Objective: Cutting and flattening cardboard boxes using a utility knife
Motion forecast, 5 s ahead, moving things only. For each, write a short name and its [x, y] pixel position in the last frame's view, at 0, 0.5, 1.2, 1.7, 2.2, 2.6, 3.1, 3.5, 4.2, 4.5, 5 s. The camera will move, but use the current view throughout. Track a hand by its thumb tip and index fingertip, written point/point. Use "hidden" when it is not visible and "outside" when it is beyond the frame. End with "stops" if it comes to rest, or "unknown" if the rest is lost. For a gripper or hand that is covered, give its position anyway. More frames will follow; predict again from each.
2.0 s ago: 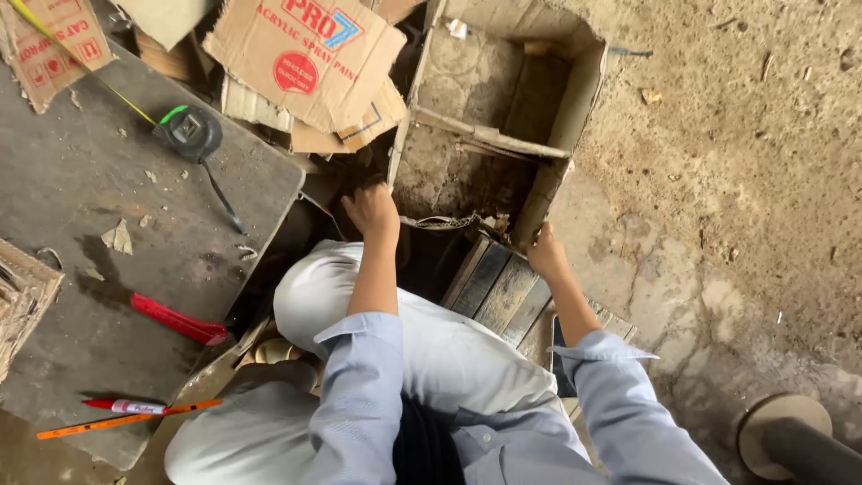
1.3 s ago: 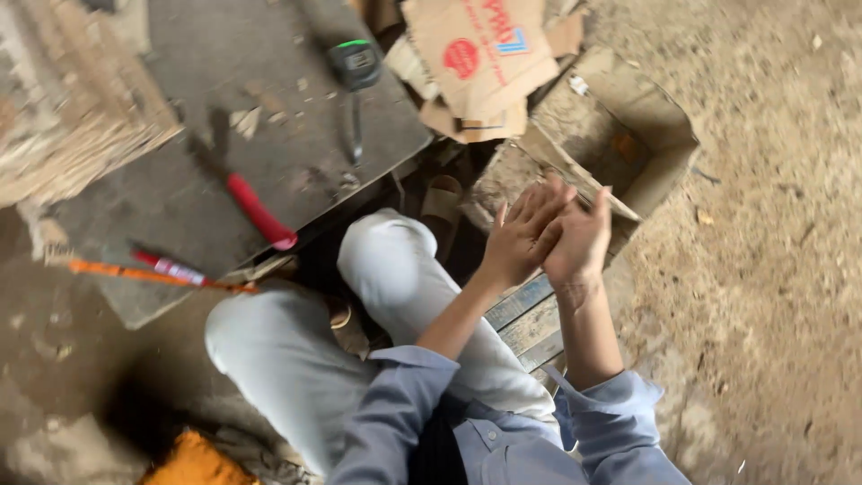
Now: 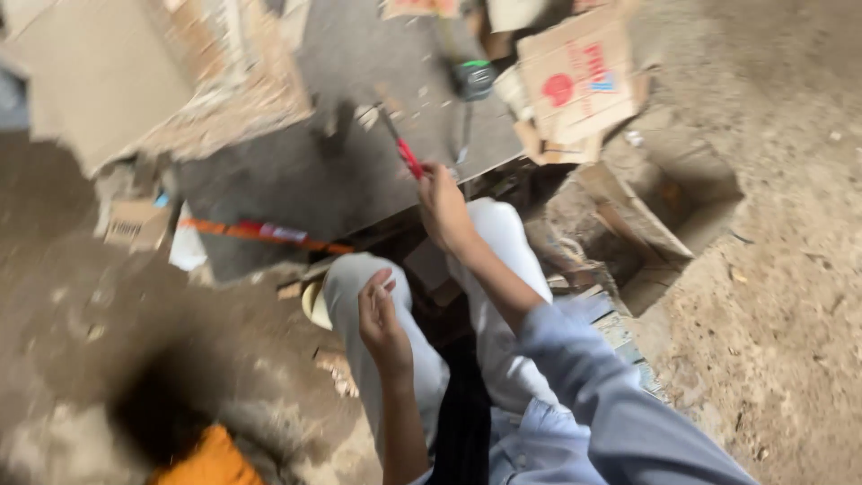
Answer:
open brown cardboard box: [644, 218] [644, 218] [648, 211] [641, 219] [643, 214] [645, 212] [643, 214] [641, 215] [654, 233] [754, 215] [647, 44]
red utility knife: [404, 151] [685, 225] [661, 176] [666, 177] [665, 186] [677, 201] [699, 230] [716, 263] [696, 304] [827, 324] [810, 127]
left hand: [376, 287]/[382, 271] [605, 205]/[595, 204] [606, 182]/[603, 166] [599, 189]/[593, 177] [602, 189]/[595, 176] [607, 181]/[597, 172] [605, 184]/[598, 179] [594, 189]/[598, 178] [599, 191]/[594, 200] [664, 182]/[663, 187] [471, 74]/[478, 46]
right hand: [423, 179]/[426, 168] [692, 243]/[697, 237] [685, 191]/[674, 181] [688, 193]/[675, 180] [680, 201]/[669, 188] [694, 217]/[684, 205] [721, 244]/[707, 233] [742, 279]/[729, 268] [679, 307]/[677, 317] [799, 325]/[806, 314] [777, 119]/[773, 133]

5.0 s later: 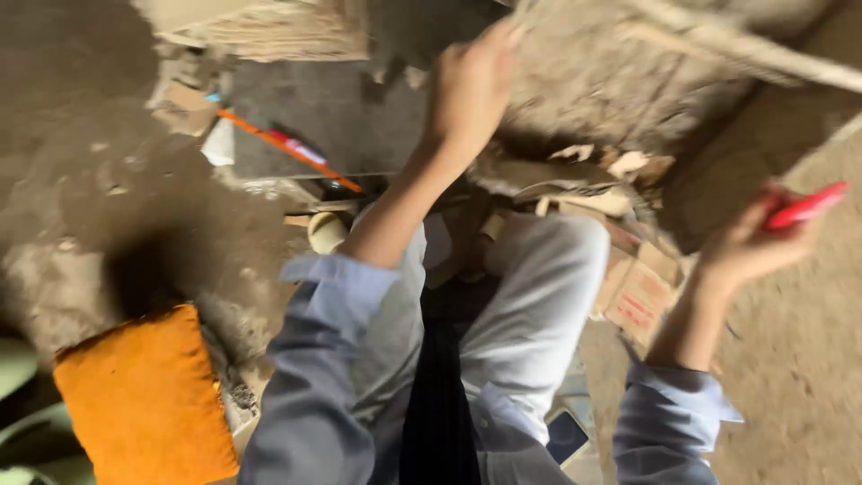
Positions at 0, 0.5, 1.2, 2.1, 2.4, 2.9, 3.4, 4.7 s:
open brown cardboard box: [687, 81] [420, 166] [410, 167] [417, 174] [417, 172] [423, 177] stops
red utility knife: [805, 207] [516, 256] [503, 244] [336, 228] [337, 229] [385, 223] [463, 226] [356, 234]
left hand: [509, 42]/[524, 18] [305, 241]/[302, 233] [311, 228]/[298, 203] [323, 232]/[315, 210] [311, 229]/[304, 206] [316, 224]/[313, 202] stops
right hand: [779, 191]/[771, 204] [511, 247]/[516, 258] [495, 263]/[509, 255] [377, 238]/[338, 227] [373, 240]/[340, 229] [427, 231]/[391, 222] [517, 239]/[466, 215] [393, 250]/[360, 236]

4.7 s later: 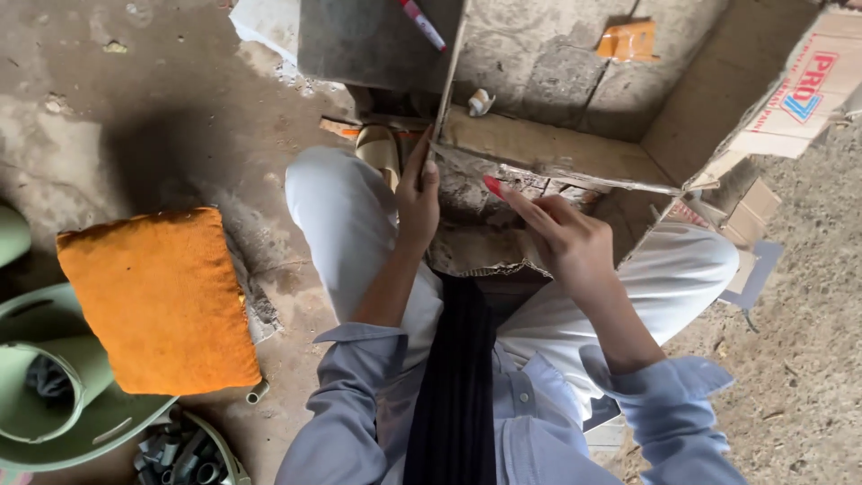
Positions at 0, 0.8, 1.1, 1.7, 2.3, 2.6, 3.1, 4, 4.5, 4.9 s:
red utility knife: [493, 185] [465, 166] [436, 147] [409, 114] [515, 176] [515, 175] [537, 184] [592, 193] [642, 193] [663, 175]
left hand: [428, 158]/[426, 127] [431, 159]/[421, 130] [434, 159]/[425, 137] [433, 158]/[421, 134] [433, 153]/[426, 130] [432, 154]/[428, 132] [431, 154]/[428, 130] [430, 148]/[428, 130] [471, 166]/[457, 137] [555, 186]/[581, 156]
right hand: [533, 213]/[503, 189] [511, 179]/[458, 157] [462, 174]/[425, 135] [443, 125]/[413, 99] [563, 203]/[528, 181] [572, 201]/[528, 177] [589, 211]/[544, 185] [642, 215]/[594, 185] [648, 213]/[639, 180] [667, 184]/[659, 162]

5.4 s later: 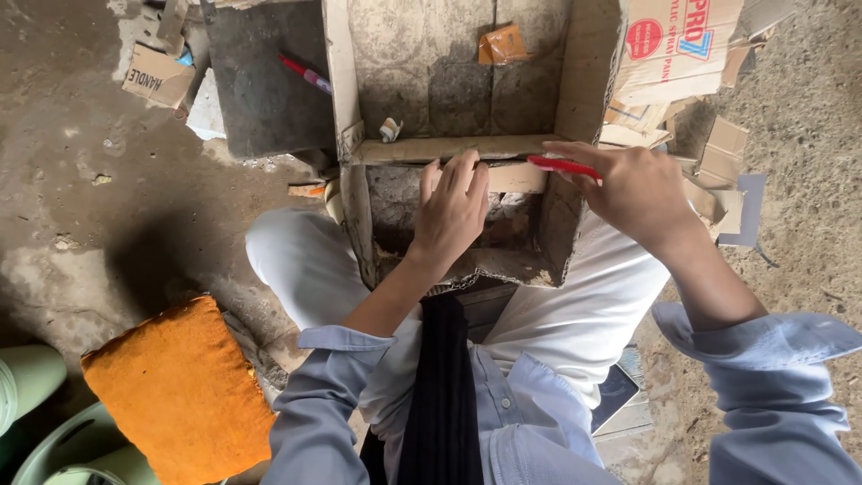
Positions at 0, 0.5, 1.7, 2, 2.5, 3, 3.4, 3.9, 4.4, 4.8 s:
red utility knife: [555, 164] [559, 165] [600, 146] [693, 132] [577, 155] [379, 153] [368, 152] [447, 138] [636, 152] [652, 131]
left hand: [482, 184]/[483, 171] [470, 177]/[480, 175] [470, 151]/[479, 164] [471, 154]/[475, 169] [476, 166]/[484, 168] [482, 178]/[484, 157] [488, 174]/[490, 149] [478, 183]/[481, 162] [468, 186]/[480, 162] [477, 180]/[480, 159]
right hand: [573, 179]/[555, 157] [612, 181]/[559, 147] [651, 163]/[613, 127] [711, 137]/[740, 155] [591, 167]/[573, 142] [413, 150]/[383, 144] [399, 152]/[379, 149] [471, 138]/[454, 132] [653, 154]/[648, 144] [669, 139]/[664, 120]

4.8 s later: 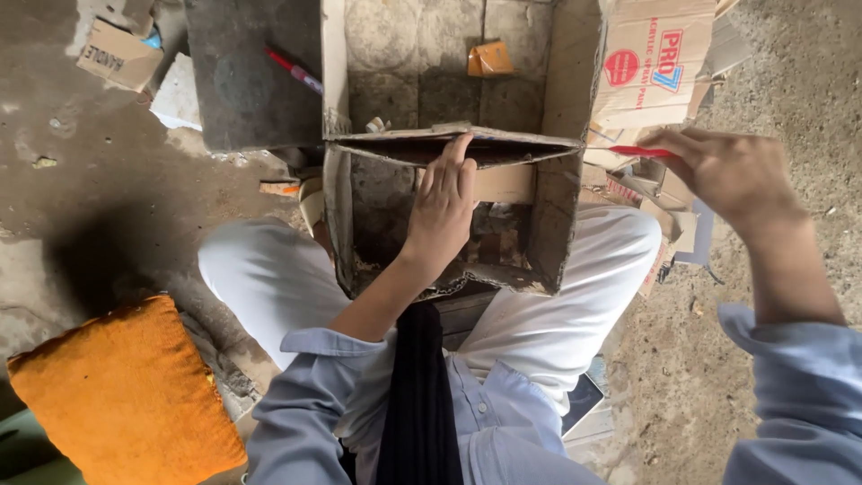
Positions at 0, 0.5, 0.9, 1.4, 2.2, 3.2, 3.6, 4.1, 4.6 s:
open brown cardboard box: [458, 135] [452, 127] [455, 134] [453, 125] [459, 130] [453, 131] [458, 136] [461, 136] [456, 109]
red utility knife: [633, 151] [575, 147] [577, 153] [576, 156] [466, 98] [453, 156] [412, 181] [390, 174] [390, 154]
left hand: [466, 187]/[471, 166] [470, 208]/[468, 175] [477, 214]/[470, 192] [485, 221]/[468, 195] [473, 213]/[460, 190] [345, 178]/[344, 167] [349, 183]/[344, 134] [352, 178]/[341, 116] [353, 160]/[330, 86]
right hand: [649, 159]/[644, 141] [596, 144]/[579, 143] [593, 152]/[580, 153] [595, 154]/[582, 151] [477, 129]/[478, 121] [466, 164]/[469, 154] [448, 191]/[434, 179] [406, 180]/[387, 173] [445, 170]/[389, 151]

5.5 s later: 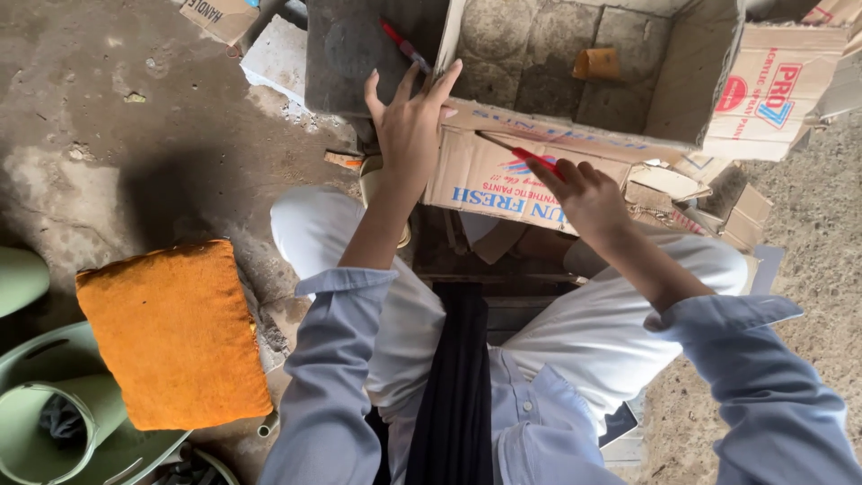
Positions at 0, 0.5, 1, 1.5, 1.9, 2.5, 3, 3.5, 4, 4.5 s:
open brown cardboard box: [566, 115] [577, 124] [574, 138] [580, 112] [575, 119] [572, 114] [571, 102] [566, 109] stops
red utility knife: [528, 158] [585, 174] [573, 212] [504, 159] [582, 166] [670, 196] [613, 222] [572, 186] [539, 183] [545, 192]
left hand: [446, 104]/[456, 62] [470, 112]/[465, 66] [483, 123]/[462, 117] [467, 116]/[452, 109] [478, 114]/[448, 111] [475, 112]/[451, 105] [463, 103]/[451, 100] [465, 104]/[445, 110] [467, 100]/[444, 109] [464, 95]/[444, 104]
right hand: [574, 169]/[523, 155] [633, 213]/[587, 170] [599, 218]/[586, 207] [537, 167]/[509, 159] [635, 194]/[592, 165] [694, 213]/[685, 198] [620, 240]/[623, 229] [560, 202]/[558, 187] [531, 201]/[518, 194] [537, 208]/[523, 205]

